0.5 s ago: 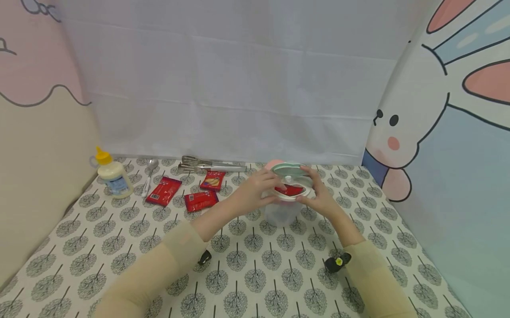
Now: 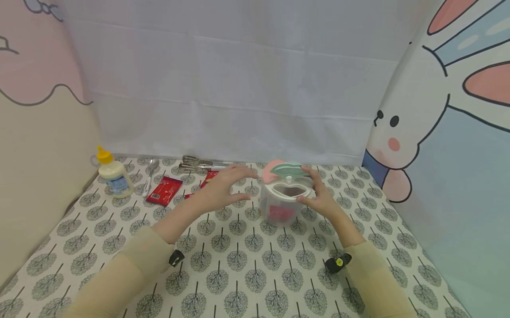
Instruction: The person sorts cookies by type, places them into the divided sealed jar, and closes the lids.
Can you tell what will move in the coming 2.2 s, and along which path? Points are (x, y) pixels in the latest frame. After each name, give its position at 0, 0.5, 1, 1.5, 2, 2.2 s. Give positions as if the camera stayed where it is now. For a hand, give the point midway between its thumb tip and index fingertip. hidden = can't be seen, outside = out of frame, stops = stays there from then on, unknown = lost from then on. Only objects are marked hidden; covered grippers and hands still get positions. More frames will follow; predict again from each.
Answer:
red cookie packet: (191, 197) (191, 197) (202, 201) (206, 203) (222, 188) (231, 178)
left hand: (254, 188) (210, 189) (207, 196) (212, 203) (227, 185) (234, 175)

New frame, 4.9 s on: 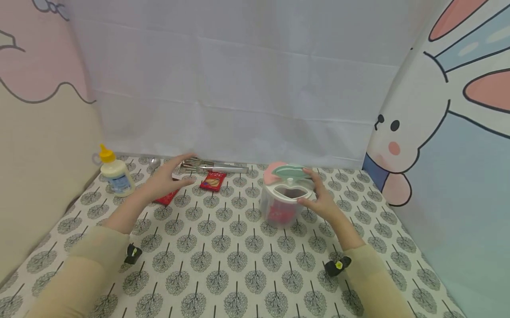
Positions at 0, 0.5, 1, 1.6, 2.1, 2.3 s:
red cookie packet: (166, 193) (166, 193) (169, 191) (182, 187) (199, 172) (207, 165)
left hand: (193, 167) (171, 178) (172, 185) (185, 183) (201, 165) (208, 158)

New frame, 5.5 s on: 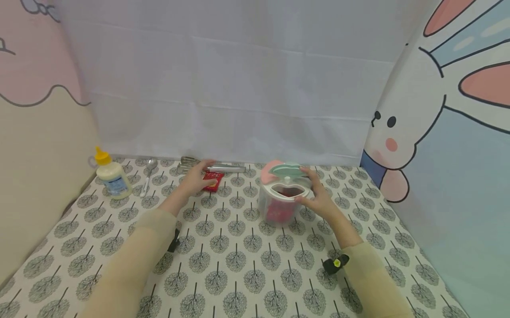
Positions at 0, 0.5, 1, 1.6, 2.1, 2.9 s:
red cookie packet with biscuit picture: (211, 181) (211, 183) (212, 189) (214, 188) (223, 181) (262, 161)
left hand: (214, 170) (212, 180) (214, 187) (218, 185) (225, 175) (260, 157)

